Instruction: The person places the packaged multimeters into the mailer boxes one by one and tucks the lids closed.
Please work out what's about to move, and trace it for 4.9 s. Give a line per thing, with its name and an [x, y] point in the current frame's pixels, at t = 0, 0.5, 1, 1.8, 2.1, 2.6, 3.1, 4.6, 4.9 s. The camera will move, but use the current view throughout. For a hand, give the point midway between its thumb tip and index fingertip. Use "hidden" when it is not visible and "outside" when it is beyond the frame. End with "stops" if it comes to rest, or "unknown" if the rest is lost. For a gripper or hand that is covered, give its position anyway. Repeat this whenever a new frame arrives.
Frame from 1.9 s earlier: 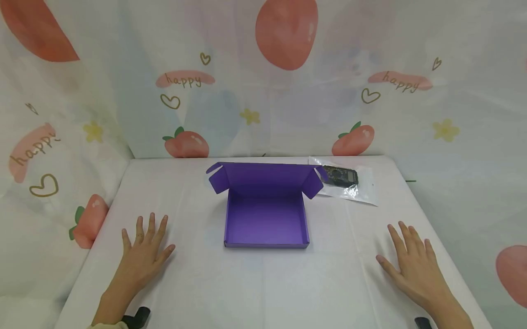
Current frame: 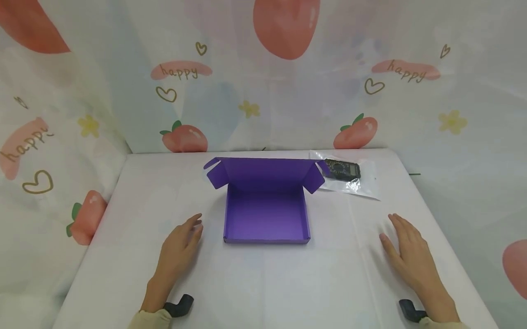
black multimeter in a plastic bag: [344, 172] [344, 172] [344, 172] [344, 172] [344, 172] [344, 171] [343, 171] [345, 183] [346, 186]
left hand: [212, 220] [229, 214] [236, 215] [235, 216] [233, 215] [230, 213] [229, 213] [276, 210] [292, 212]
right hand: [394, 224] [390, 216] [388, 206] [386, 191] [382, 188] [378, 186] [376, 187] [379, 199] [381, 201]

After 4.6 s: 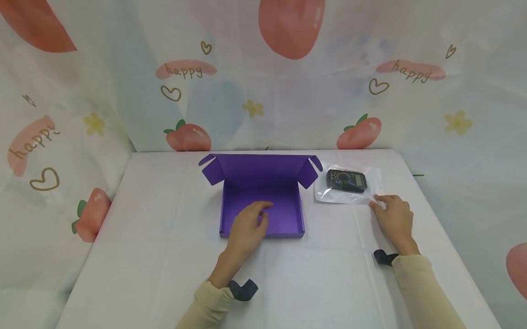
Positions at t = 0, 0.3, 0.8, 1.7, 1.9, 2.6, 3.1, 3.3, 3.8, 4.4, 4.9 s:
black multimeter in a plastic bag: [348, 183] [350, 186] [352, 192] [356, 204] [357, 207] [358, 213] [361, 219] [362, 221] [362, 225] [360, 230] [355, 231]
left hand: [279, 209] [295, 212] [323, 216] [336, 213] [334, 214] [338, 216] [342, 219] [343, 219] [342, 221] [338, 224] [330, 225]
right hand: [382, 200] [384, 202] [388, 208] [397, 221] [399, 224] [402, 230] [405, 239] [405, 243] [413, 247] [415, 253] [409, 247]

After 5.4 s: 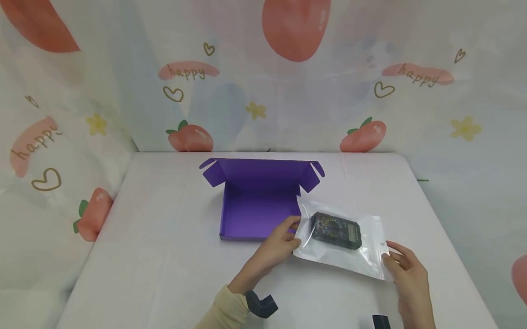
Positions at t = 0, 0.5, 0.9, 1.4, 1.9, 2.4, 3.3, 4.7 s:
black multimeter in a plastic bag: [338, 235] [317, 232] [299, 229] [278, 224] [264, 218] [262, 214] stops
left hand: [312, 229] [288, 228] [269, 227] [250, 219] [238, 213] stops
right hand: [395, 248] [373, 243] [353, 238] [330, 230] [314, 222] [312, 218] stops

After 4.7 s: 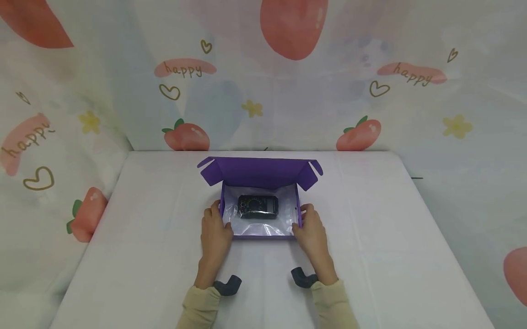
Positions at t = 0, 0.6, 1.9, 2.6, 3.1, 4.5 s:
left hand: [232, 212] [234, 203] [232, 200] [272, 204] [289, 211] [288, 211]
right hand: [308, 216] [306, 209] [307, 209] stops

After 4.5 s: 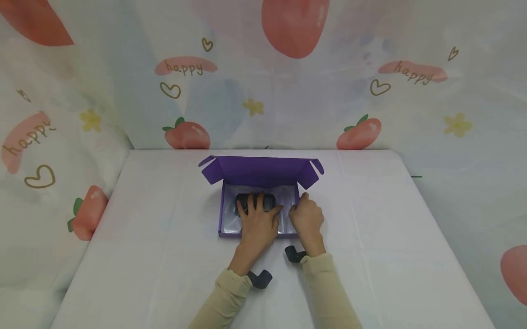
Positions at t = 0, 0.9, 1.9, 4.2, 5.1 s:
purple mailer box: [261, 185] [261, 185] [261, 185] [260, 203] [260, 209]
left hand: [288, 209] [232, 196] [223, 184] [233, 190] [231, 196]
right hand: [309, 204] [311, 199] [315, 188] [309, 190] [310, 199]

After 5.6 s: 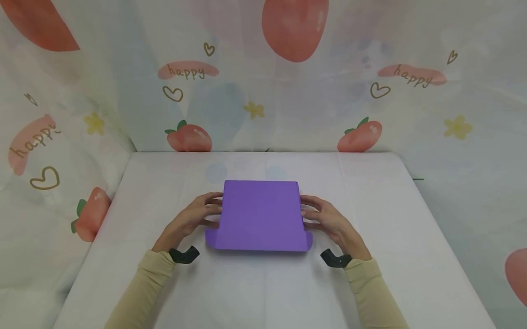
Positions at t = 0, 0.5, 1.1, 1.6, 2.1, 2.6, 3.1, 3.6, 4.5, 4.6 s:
left hand: [232, 201] [233, 202] [232, 202] [252, 209] [264, 217] [263, 216] [238, 209] [234, 217] stops
right hand: [309, 205] [309, 205] [309, 206] [310, 207] [309, 209] [309, 210] [309, 214] [313, 229] [313, 237] [313, 237]

